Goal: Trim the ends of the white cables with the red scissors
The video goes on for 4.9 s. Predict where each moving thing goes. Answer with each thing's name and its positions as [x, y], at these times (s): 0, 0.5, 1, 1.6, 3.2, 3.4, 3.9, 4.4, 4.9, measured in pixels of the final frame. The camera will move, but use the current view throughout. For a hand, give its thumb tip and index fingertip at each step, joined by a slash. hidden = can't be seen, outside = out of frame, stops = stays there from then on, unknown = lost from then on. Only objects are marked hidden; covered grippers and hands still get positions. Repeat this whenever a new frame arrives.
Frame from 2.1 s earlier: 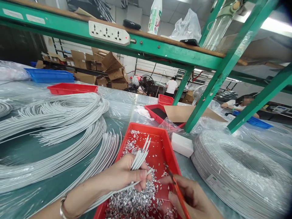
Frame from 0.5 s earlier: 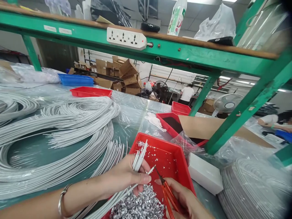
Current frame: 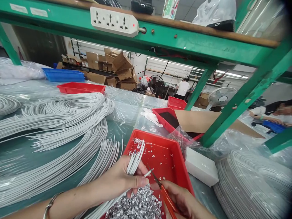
red scissors: [166, 193] [170, 193] [174, 194] outside outside outside hidden outside outside
bunch of white cables: [127, 181] [127, 186] [119, 208] outside outside outside outside outside outside
left hand: [152, 180]/[145, 178] [151, 181]/[149, 189] [147, 205]/[144, 213] outside outside outside outside outside outside

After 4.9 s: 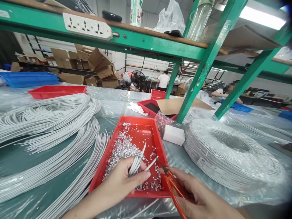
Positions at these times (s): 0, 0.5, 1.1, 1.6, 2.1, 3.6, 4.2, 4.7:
red scissors: [171, 180] [170, 178] [159, 148] [158, 148] [157, 136] [154, 145] [153, 143] [145, 169]
bunch of white cables: [131, 172] [131, 172] [131, 167] [129, 166] [127, 161] [124, 163] [121, 167] [116, 166]
left hand: [149, 171]/[144, 172] [150, 167]/[147, 174] [149, 166]/[146, 172] [147, 161]/[144, 166] [145, 157]/[139, 158] [144, 156]/[135, 157] [132, 156]/[134, 158] [133, 155]/[129, 157]
right hand: [174, 197]/[164, 167] [174, 187]/[162, 166] [152, 151]/[161, 167] [147, 149]/[149, 157] [145, 138]/[149, 145] [138, 151]/[138, 155] [148, 147]/[147, 137] [144, 180]/[139, 164]

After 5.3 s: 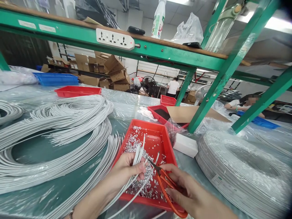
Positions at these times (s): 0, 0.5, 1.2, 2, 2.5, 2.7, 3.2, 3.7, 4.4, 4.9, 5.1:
red scissors: [163, 178] [161, 163] [166, 152] [179, 172] [183, 174] [190, 173] [179, 153] [179, 152] [173, 171] [169, 182] [170, 184]
bunch of white cables: [133, 172] [136, 171] [135, 168] [143, 170] [145, 175] [145, 175] [147, 173] [145, 175] [134, 174] [137, 173] [137, 173]
left hand: [149, 163]/[144, 166] [152, 167]/[148, 180] [148, 155]/[148, 161] [161, 157]/[157, 158] [162, 159]/[160, 167] [161, 159]/[160, 170] [167, 163]/[160, 167] [163, 160]/[160, 165] [149, 165]/[146, 169] [156, 169]/[148, 168] [157, 169]/[149, 169]
right hand: [168, 188]/[160, 168] [146, 166]/[152, 168] [159, 154]/[158, 147] [176, 183]/[167, 163] [182, 185]/[171, 173] [178, 175]/[169, 171] [167, 152]/[171, 168] [163, 149]/[166, 159] [173, 179]/[164, 161] [175, 198]/[164, 169] [178, 204]/[166, 170]

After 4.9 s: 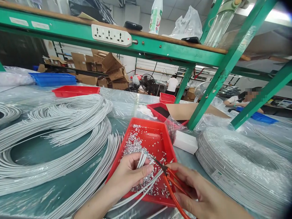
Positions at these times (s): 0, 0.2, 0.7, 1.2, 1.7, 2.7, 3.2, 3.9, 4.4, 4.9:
red scissors: [170, 179] [171, 180] [173, 184] [170, 160] [167, 158] [170, 163] [169, 158] [170, 158] [165, 179] [167, 181]
left hand: [156, 166]/[148, 166] [157, 167]/[149, 166] [154, 167]/[152, 175] [155, 171]/[154, 180] [159, 171]/[154, 175] [154, 166]/[152, 175] [156, 164]/[154, 168] [150, 157]/[147, 162] [152, 161]/[145, 165] [147, 160]/[145, 170]
right hand: [176, 194]/[165, 167] [178, 200]/[166, 167] [180, 192]/[169, 170] [160, 159]/[170, 180] [158, 155]/[165, 175] [153, 166]/[149, 165] [151, 161]/[151, 164] [166, 170]/[161, 147] [169, 195]/[158, 166] [172, 190]/[161, 167]

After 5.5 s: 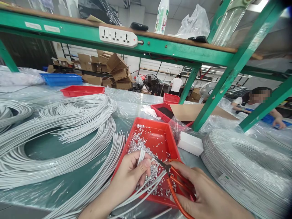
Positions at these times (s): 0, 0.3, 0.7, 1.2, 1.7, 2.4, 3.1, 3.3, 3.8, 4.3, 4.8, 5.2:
red scissors: [173, 179] [170, 168] [175, 170] hidden hidden [171, 172] [175, 188] [182, 182] [173, 189] [171, 193] stops
bunch of white cables: [138, 168] [139, 170] [140, 172] [138, 169] [137, 166] [139, 174] [139, 183] [138, 182] [134, 179] [138, 178] [139, 175] [140, 176]
left hand: [152, 157]/[151, 167] [156, 159]/[154, 164] [156, 163]/[154, 167] [159, 175]/[158, 175] [153, 159]/[152, 161] [157, 169]/[152, 170] [157, 175]/[152, 180] [157, 175]/[153, 177] [153, 171]/[151, 176] [154, 171]/[155, 176] [154, 167]/[155, 173] [154, 168]/[155, 175]
right hand: [176, 191]/[166, 163] [156, 168]/[159, 165] [154, 166]/[159, 166] unknown

